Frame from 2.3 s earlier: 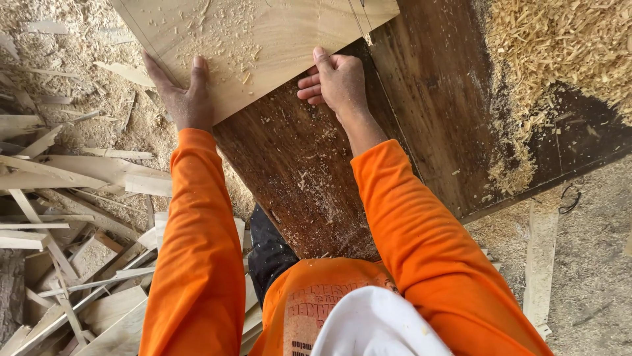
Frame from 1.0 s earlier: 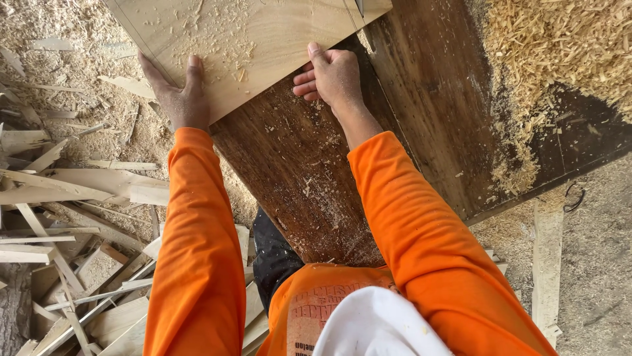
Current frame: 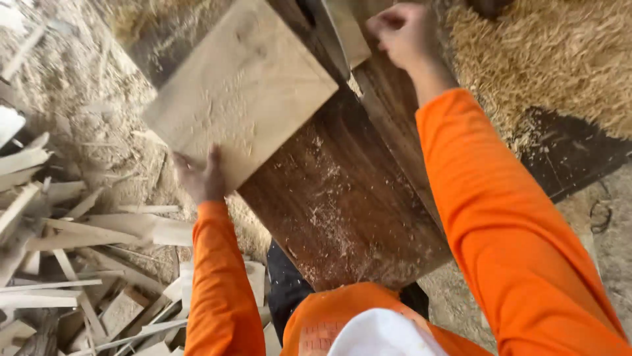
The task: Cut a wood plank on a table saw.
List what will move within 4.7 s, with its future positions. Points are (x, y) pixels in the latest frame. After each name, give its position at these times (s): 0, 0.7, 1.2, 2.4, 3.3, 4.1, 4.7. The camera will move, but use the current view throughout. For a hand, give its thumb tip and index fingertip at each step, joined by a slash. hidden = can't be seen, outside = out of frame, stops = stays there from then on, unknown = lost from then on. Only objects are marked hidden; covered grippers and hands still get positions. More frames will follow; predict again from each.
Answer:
short wooden plank: (240, 97) (279, 188) (302, 218) (466, 344) (485, 321) stops
narrow wood offcut: (348, 33) (535, 156) hidden hidden hidden hidden hidden
wooden plank with pencil lines: hidden hidden hidden (569, 163) (585, 211) outside outside
left hand: (216, 139)/(173, 139) (247, 251)/(237, 243) (297, 277)/(296, 262) (365, 230)/(342, 170) (412, 214)/(393, 157) (435, 239)/(417, 174) (437, 329)/(420, 271)
right hand: (375, 16)/(380, 15) (537, 203)/(530, 197) (366, 325)/(344, 283) (476, 354)/(464, 343) (597, 259)/(580, 253) outside/(630, 289) outside

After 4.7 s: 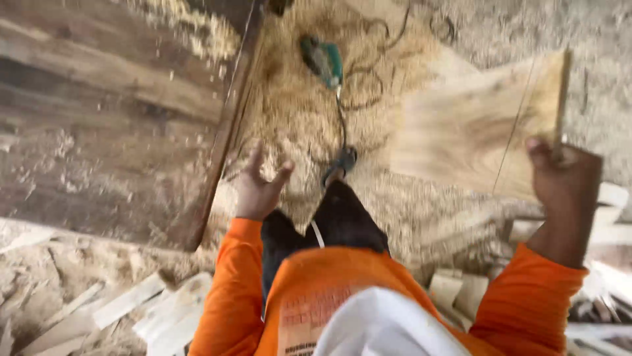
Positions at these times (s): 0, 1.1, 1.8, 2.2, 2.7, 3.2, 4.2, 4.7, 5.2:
wooden plank with pencil lines: (479, 129) (164, 227) (134, 211) (127, 214) (125, 213) stops
left hand: (288, 169)/(254, 145) (184, 297)/(181, 296) (132, 285)/(141, 280) (126, 285)/(138, 279) (124, 283)/(139, 278) (117, 285)/(130, 280) stops
right hand: (525, 146)/(529, 164) (189, 218)/(209, 220) (160, 200)/(173, 205) (148, 197)/(162, 204) (142, 195)/(158, 203) (136, 195)/(152, 203) (135, 201)/(154, 205) (133, 199)/(153, 207) (129, 198)/(149, 206)

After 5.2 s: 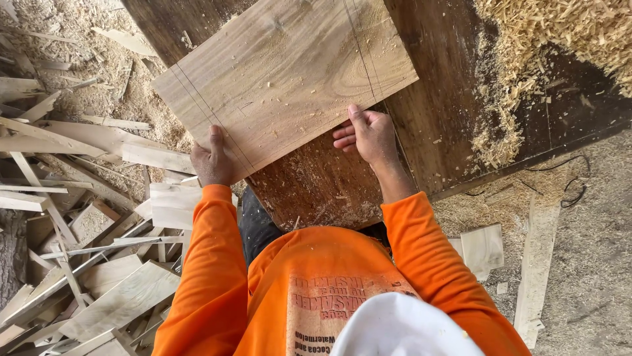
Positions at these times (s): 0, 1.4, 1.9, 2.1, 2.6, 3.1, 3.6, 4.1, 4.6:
wooden plank with pencil lines: (286, 79) (287, 79) (285, 78) (286, 77) (284, 72) (280, 69) (277, 64) (275, 60) (273, 50)
left hand: (213, 127)/(219, 133) (206, 122)/(216, 131) (205, 123)/(217, 133) (204, 121)/(217, 131) (201, 116)/(213, 122) (197, 112)/(209, 118) (195, 108)/(208, 119) (192, 102)/(207, 113) (188, 92)/(203, 104)
right hand: (354, 104)/(342, 120) (344, 109)/(335, 130) (344, 106)/(334, 128) (343, 104)/(333, 126) (341, 99)/(332, 122) (338, 95)/(330, 117) (336, 90)/(327, 113) (335, 83)/(327, 108) (334, 71)/(326, 97)

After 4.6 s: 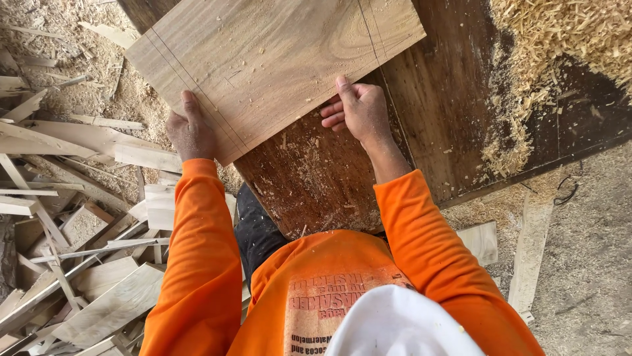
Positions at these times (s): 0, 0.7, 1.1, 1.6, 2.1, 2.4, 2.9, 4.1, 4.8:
wooden plank with pencil lines: (276, 49) (272, 40) (269, 33) (264, 26) (260, 22) (260, 12) outside outside outside
left hand: (184, 92)/(200, 104) (177, 82)/(195, 100) (176, 74)/(191, 86) (169, 66)/(189, 80) (164, 57)/(184, 72) (161, 51)/(181, 73) (158, 37)/(177, 63) (155, 22)/(171, 44) (154, 16)/(172, 47)
right hand: (341, 75)/(331, 101) (339, 64)/(329, 91) (339, 56)/(329, 82) (337, 46)/(327, 72) (334, 37)/(325, 65) (335, 30)/(324, 60) (333, 16)/(321, 49) outside/(322, 30) outside/(321, 18)

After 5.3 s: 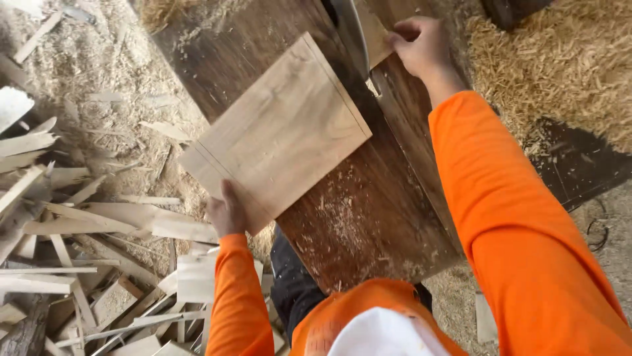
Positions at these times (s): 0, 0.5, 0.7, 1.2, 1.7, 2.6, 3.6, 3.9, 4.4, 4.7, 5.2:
wooden plank with pencil lines: (276, 133) (280, 171) (298, 162) (327, 297) (361, 169) (334, 157) (329, 148) (328, 147) (326, 142) stops
narrow wood offcut: (373, 35) (466, 109) hidden hidden hidden hidden hidden hidden hidden hidden hidden
left hand: (222, 176)/(223, 176) (224, 226)/(228, 217) (227, 213)/(228, 207) (286, 281)/(236, 286) (293, 234)/(296, 233) (285, 205)/(247, 199) (282, 192)/(245, 188) (281, 191)/(244, 186) (279, 189)/(243, 185) stops
right hand: (395, 20)/(402, 18) (473, 151)/(492, 148) (605, 212)/(591, 202) (348, 285)/(342, 249) (411, 196)/(406, 210) (418, 179)/(430, 167) (414, 162)/(427, 149) (414, 160)/(426, 146) (413, 158)/(426, 145) stops

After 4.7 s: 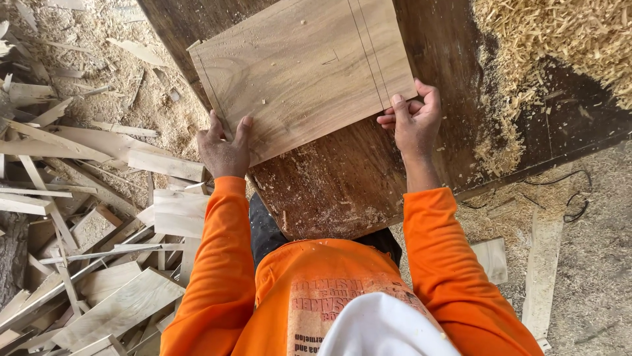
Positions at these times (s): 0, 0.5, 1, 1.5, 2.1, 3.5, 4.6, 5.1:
wooden plank with pencil lines: (302, 69) (300, 67) (301, 67) (299, 64) (297, 58) (288, 41) (280, 20) (278, 10)
left hand: (250, 120)/(211, 113) (249, 115)/(210, 110) (249, 117)/(210, 110) (248, 112)/(210, 107) (245, 105)/(205, 101) (238, 88)/(198, 85) (227, 56)/(184, 55) (224, 42)/(180, 38)
right hand: (397, 96)/(413, 82) (395, 91)/(411, 78) (397, 90)/(413, 76) (395, 86)/(411, 72) (394, 77)/(410, 63) (332, 76)/(326, 89) (325, 41)/(320, 65) (323, 26)/(319, 52)

